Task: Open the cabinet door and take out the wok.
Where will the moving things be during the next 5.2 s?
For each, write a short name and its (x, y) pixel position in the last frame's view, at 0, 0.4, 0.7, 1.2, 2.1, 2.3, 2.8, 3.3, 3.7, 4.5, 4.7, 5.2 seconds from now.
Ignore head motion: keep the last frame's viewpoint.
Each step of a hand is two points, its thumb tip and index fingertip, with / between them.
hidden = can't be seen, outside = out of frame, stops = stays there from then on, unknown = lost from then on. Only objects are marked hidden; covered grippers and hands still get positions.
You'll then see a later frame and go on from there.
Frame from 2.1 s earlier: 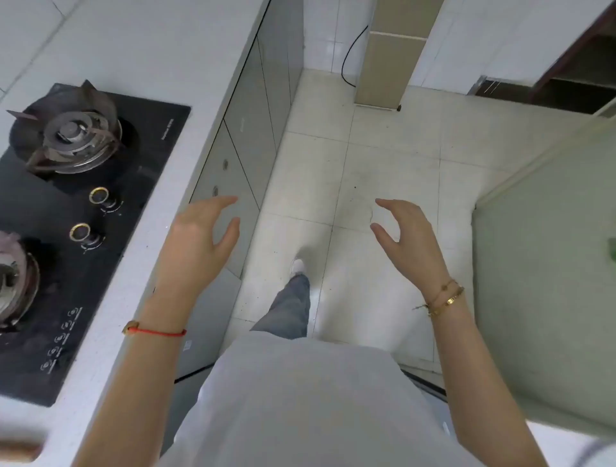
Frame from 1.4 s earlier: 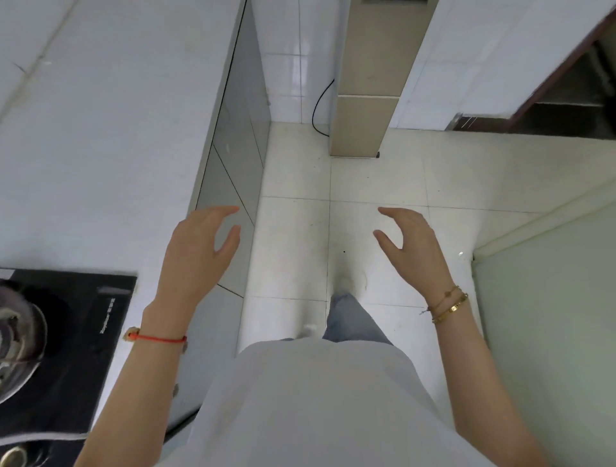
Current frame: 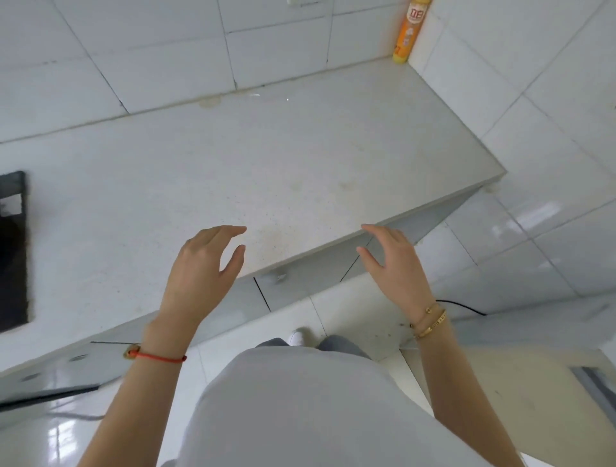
grey cabinet door with black trim: (229, 310) (229, 310) (229, 310) (229, 310) (229, 310) (229, 310) (229, 310) (212, 316) (217, 335) (217, 390) (203, 402) (174, 419)
left hand: (237, 251)/(241, 233) (227, 274)/(223, 255) (248, 327)/(238, 308) (257, 372)/(244, 352) (244, 330)/(235, 320) (244, 315)/(236, 306) (235, 291)/(228, 281) (237, 308)/(233, 298) (243, 340)/(232, 330) (229, 431)/(207, 438) (208, 464)/outside outside
right hand: (362, 248)/(363, 227) (333, 231)/(327, 212) (344, 251)/(333, 232) (349, 278)/(334, 260) (288, 306)/(281, 293) (280, 299)/(273, 286) (267, 299)/(261, 283) (263, 305)/(258, 288) (262, 336)/(257, 319) (243, 421)/(226, 409) (228, 448)/(208, 440) outside

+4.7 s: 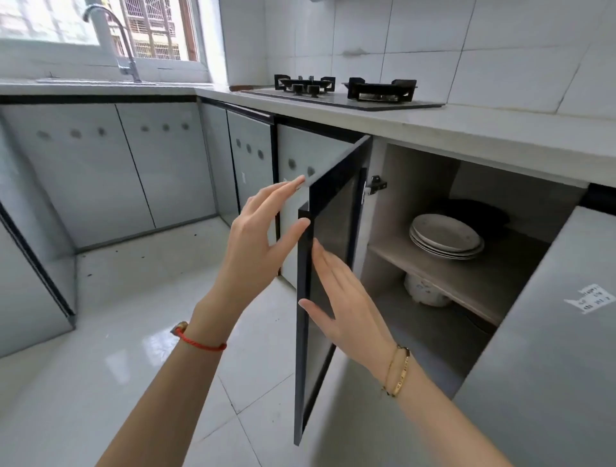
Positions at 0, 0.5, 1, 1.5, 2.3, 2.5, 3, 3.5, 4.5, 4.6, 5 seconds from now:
grey cabinet door with black trim: (332, 274) (305, 255) (299, 248) (295, 253) (363, 309) stops
grey cabinet door with black trim: (558, 351) (558, 351) (558, 351) (558, 351) (558, 351) (558, 351) outside outside outside outside outside
left hand: (305, 218)/(297, 178) (229, 192)/(220, 155) (213, 188)/(210, 161) (243, 207)/(231, 179) (534, 267)/(526, 231) (562, 275)/(555, 241) (537, 289)/(541, 271) (553, 371)/(552, 350) unknown
right hand: (298, 297)/(315, 245) (238, 266)/(246, 214) (233, 246)/(238, 201) (294, 253)/(297, 216) (568, 253)/(601, 214) (578, 252)/(615, 212) (562, 272)/(607, 229) (582, 352)/outside unknown

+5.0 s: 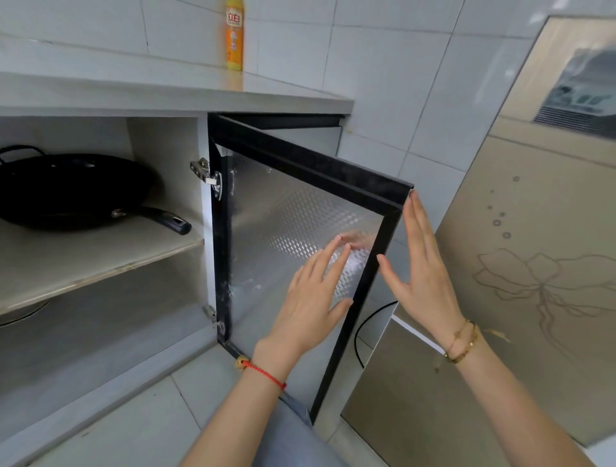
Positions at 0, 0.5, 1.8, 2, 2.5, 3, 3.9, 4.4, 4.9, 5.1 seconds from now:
grey cabinet door with black trim: (294, 255) (293, 255) (271, 216) stops
black wok with long handle: (69, 191) (69, 191) (69, 191) (69, 191) (68, 183) (77, 187) (67, 217) (42, 243) outside hidden
left hand: (353, 296)/(347, 243) (351, 298)/(348, 243) (52, 253)/(44, 231) (76, 233)/(69, 218) (130, 208)/(126, 210) (137, 223)/(141, 234) (117, 284)/(124, 282) (121, 320)/(126, 319) (156, 400)/(156, 396) unknown
right hand: (378, 252)/(411, 198) (381, 250)/(412, 197) (149, 231)/(151, 204) (146, 220)/(152, 200) (152, 216)/(159, 214) (144, 240)/(151, 240) (117, 319)/(117, 318) (121, 364)/(117, 363) unknown

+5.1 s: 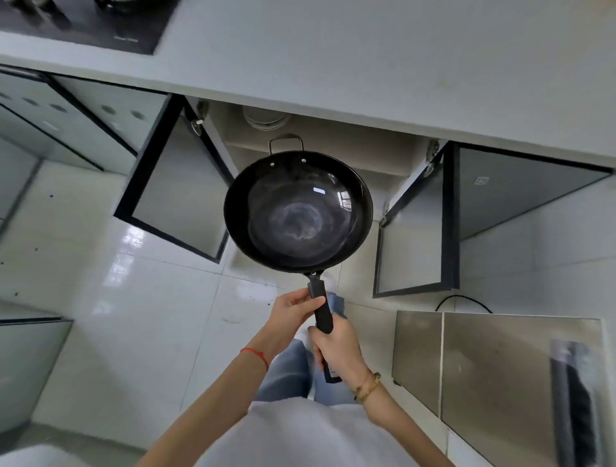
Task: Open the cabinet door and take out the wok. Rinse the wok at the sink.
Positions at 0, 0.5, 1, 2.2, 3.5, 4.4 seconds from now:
black wok with long handle: (298, 211) (258, 171) (111, 181) outside outside outside
left hand: (322, 302)/(325, 293) (329, 270)/(325, 257) (251, 250)/(239, 238) outside outside outside
right hand: (312, 328)/(313, 333) (331, 305)/(338, 309) (269, 284)/(276, 283) outside outside outside

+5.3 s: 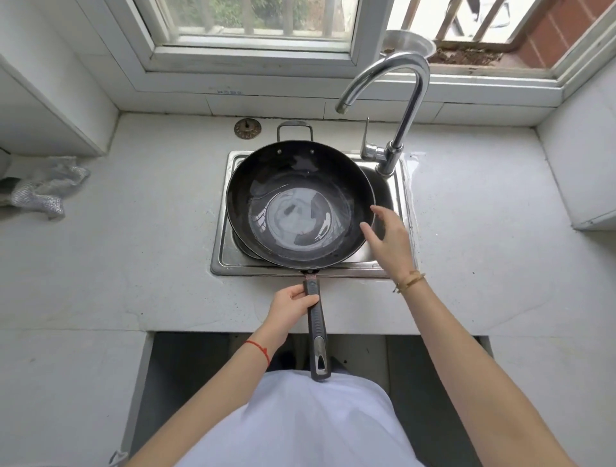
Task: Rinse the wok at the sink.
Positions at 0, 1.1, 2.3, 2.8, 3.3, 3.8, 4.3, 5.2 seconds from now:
black wok with long handle: (300, 205) (303, 202) (299, 207) (299, 211) (296, 187) (286, 196) (297, 188) (288, 193)
left hand: (316, 299)/(315, 289) (318, 297)/(311, 285) (316, 296)/(317, 291) (317, 297)/(321, 291) (322, 290)/(328, 280) (315, 282)/(320, 278) (323, 283)/(331, 274) (318, 282)/(325, 275)
right hand: (362, 226)/(371, 210) (356, 141)/(363, 119) (304, 316)/(305, 322) (309, 324)/(307, 330) (317, 316)/(315, 324) (312, 314)/(311, 320) (322, 313)/(323, 318) (314, 312)/(316, 320)

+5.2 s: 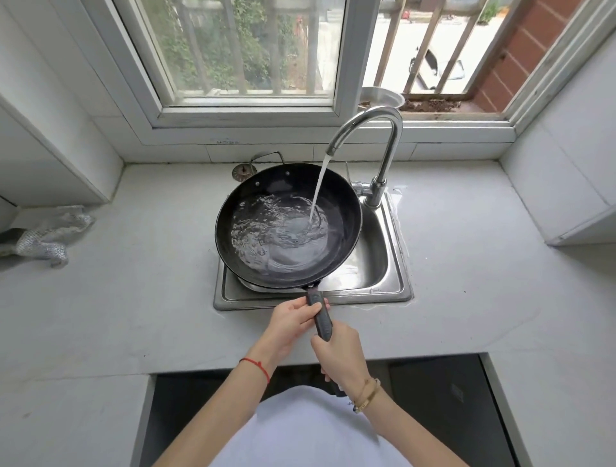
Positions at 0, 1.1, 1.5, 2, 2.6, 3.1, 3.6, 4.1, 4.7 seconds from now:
black wok with long handle: (288, 225) (264, 216) (270, 208) (287, 195) (287, 199) (282, 208) (307, 207) stops
left hand: (320, 307)/(327, 301) (307, 298)/(313, 296) (317, 298)/(318, 298) (318, 287)/(318, 290) (315, 289)/(320, 290) (314, 295)/(315, 293) (329, 287)/(325, 283) (332, 289)/(327, 284) (333, 293)/(330, 290)
right hand: (320, 337)/(321, 345) (305, 330)/(310, 334) (313, 325)/(312, 328) (303, 319)/(313, 325) (316, 319)/(317, 328) (316, 323)/(318, 332) (321, 319)/(325, 328) stops

